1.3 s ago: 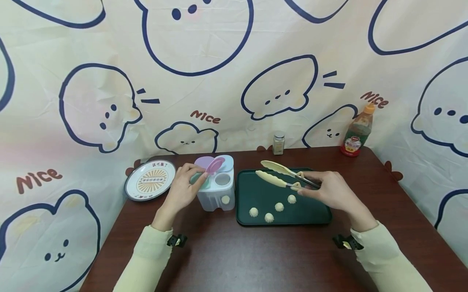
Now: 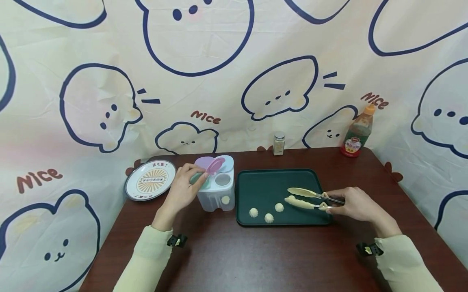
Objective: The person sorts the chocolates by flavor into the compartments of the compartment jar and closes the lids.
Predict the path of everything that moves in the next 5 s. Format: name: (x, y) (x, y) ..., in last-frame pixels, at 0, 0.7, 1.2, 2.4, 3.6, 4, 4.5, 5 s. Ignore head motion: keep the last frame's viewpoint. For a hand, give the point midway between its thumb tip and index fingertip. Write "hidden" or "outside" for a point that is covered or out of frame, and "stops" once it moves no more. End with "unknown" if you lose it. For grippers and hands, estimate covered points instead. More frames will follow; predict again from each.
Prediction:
metal tongs with cream tips: (322, 201) (323, 202) (319, 196) (279, 185) (257, 183) (268, 181) (285, 186) (302, 195)
round white chocolate: (291, 198) (291, 198) (285, 191) (244, 174) (228, 205) stops
right hand: (320, 203) (321, 203) (316, 198) (279, 187) (257, 185) (267, 184) (286, 189) (301, 197)

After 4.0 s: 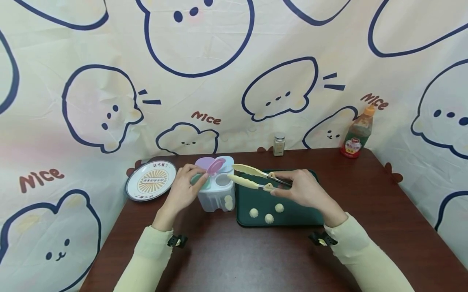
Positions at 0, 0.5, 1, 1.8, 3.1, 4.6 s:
metal tongs with cream tips: (268, 181) (285, 186) (302, 196) (311, 209) (307, 205) (267, 184)
round white chocolate: (279, 208) (279, 208) (279, 208) (279, 208) (274, 198) (233, 173)
right hand: (267, 184) (286, 189) (301, 198) (309, 211) (306, 206) (266, 187)

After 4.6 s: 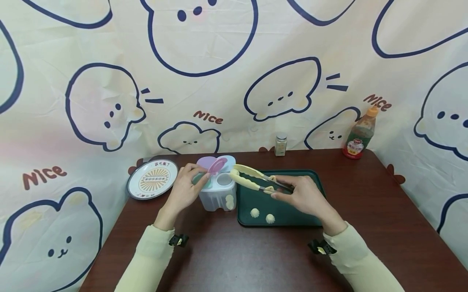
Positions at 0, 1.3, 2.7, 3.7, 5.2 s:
metal tongs with cream tips: (269, 184) (264, 182) (284, 205) (284, 210) (282, 191)
round white chocolate: (235, 173) (225, 202) stops
round white chocolate: (254, 213) (254, 213) (254, 213) (254, 213) (247, 185)
right hand: (268, 187) (263, 185) (281, 208) (281, 212) (280, 193)

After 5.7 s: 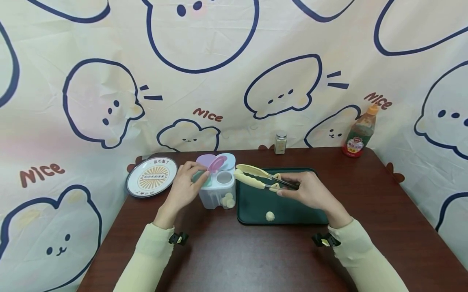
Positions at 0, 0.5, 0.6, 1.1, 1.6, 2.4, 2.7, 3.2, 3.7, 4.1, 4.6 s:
metal tongs with cream tips: (274, 182) (262, 181) (261, 180) (261, 180) (278, 184) (300, 205) (304, 210) (304, 213) (304, 213) (303, 212) (298, 203)
round white chocolate: (238, 173) (225, 173) (224, 174) (224, 196) stops
round white chocolate: (270, 217) (270, 217) (270, 217) (270, 217) (270, 217) (270, 217) (270, 217) (270, 217) (269, 214) (269, 214) (263, 199)
right hand: (272, 185) (260, 183) (259, 183) (260, 183) (276, 185) (298, 206) (300, 212) (300, 215) (299, 215) (299, 215) (296, 204)

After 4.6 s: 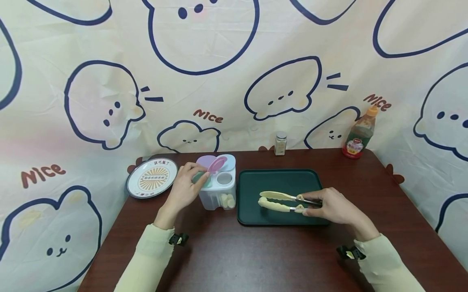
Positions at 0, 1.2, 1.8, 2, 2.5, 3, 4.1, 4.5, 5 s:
metal tongs with cream tips: (298, 204) (268, 183) (260, 183) (261, 183) (273, 178) (295, 175) (330, 173) (340, 177) (350, 182)
round white chocolate: (263, 200) (232, 174) (224, 176) (228, 199) stops
right hand: (296, 205) (267, 185) (259, 185) (259, 185) (271, 181) (292, 176) (325, 173) (337, 177) (346, 182)

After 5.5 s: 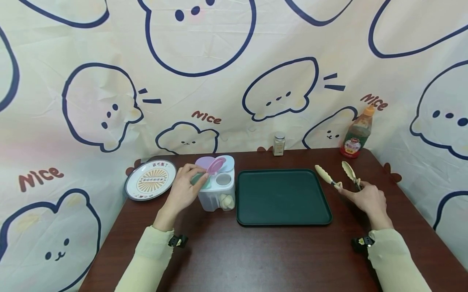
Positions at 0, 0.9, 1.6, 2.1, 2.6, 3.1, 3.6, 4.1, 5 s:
right hand: (346, 186) (346, 188) (347, 175) (328, 172) (306, 170) (290, 168) (273, 168) (256, 168) (233, 166)

